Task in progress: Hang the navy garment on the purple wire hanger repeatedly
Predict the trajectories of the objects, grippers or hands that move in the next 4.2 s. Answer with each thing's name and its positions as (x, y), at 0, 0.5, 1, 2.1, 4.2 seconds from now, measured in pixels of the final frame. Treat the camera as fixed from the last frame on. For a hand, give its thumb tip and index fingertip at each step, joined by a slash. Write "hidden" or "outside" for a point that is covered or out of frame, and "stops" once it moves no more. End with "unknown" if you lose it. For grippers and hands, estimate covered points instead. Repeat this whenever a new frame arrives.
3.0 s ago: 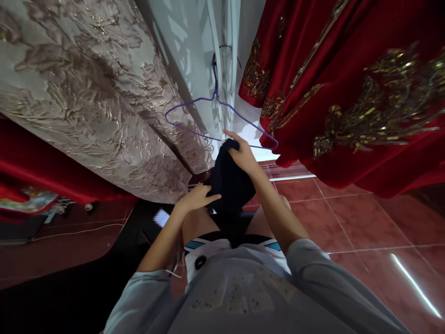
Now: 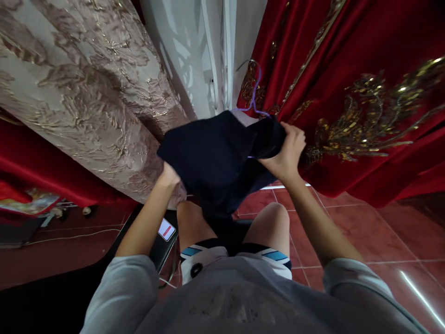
navy garment: (219, 160) (230, 158) (230, 167) (232, 157) (237, 186)
purple wire hanger: (250, 113) (247, 105) (230, 121) stops
left hand: (188, 136)/(198, 137) (193, 157)/(191, 152) (198, 167)/(190, 159) (233, 191)/(230, 194) unknown
right hand: (254, 152)/(278, 122) (264, 141)/(284, 108) (266, 162)/(268, 124) (229, 173)/(230, 184) (234, 163)/(229, 158)

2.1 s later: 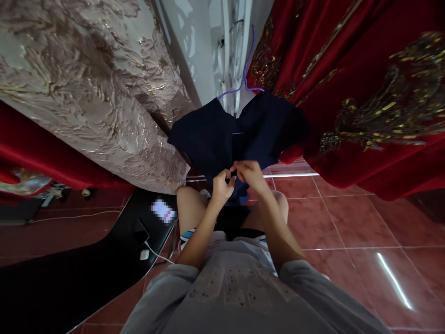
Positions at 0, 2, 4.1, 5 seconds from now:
navy garment: (236, 141) (241, 173) (243, 154) (200, 189)
purple wire hanger: (242, 97) (242, 97) (241, 94) (183, 167)
right hand: (232, 158)/(233, 170) (239, 148)/(233, 142) (312, 112)/(285, 126) (245, 174)/(244, 156)

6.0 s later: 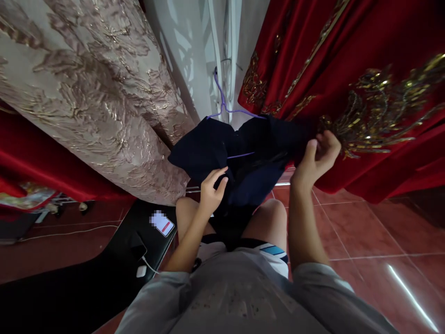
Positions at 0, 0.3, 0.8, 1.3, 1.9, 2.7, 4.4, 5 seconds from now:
navy garment: (240, 160) (236, 157) (230, 157) (227, 154) (236, 159) (246, 154) (240, 168) (239, 162)
left hand: (226, 179)/(229, 170) (230, 186)/(231, 184) (224, 191)/(220, 186) (236, 190)/(231, 195) (236, 148)/(238, 148) unknown
right hand: (313, 145)/(312, 144) (232, 184)/(233, 191) (226, 187)/(231, 200) (243, 131)/(240, 146) (240, 144)/(240, 157) (238, 175)/(240, 183) (292, 129)/(294, 137) (329, 110)/(286, 115)

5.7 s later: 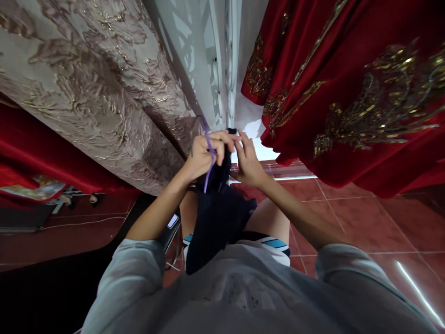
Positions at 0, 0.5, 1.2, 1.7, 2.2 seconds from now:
navy garment: (217, 209) (233, 141) (232, 156) (235, 146) (235, 144)
purple wire hanger: (211, 156) (248, 91) (236, 105) stops
left hand: (236, 151)/(219, 163) (190, 146)/(195, 143) (201, 169)/(193, 164) (236, 191)/(232, 195) (230, 186)/(234, 188)
right hand: (227, 170)/(229, 140) (264, 130)/(284, 92) (231, 183)/(233, 184) (231, 182)/(235, 193) (233, 184)/(234, 188)

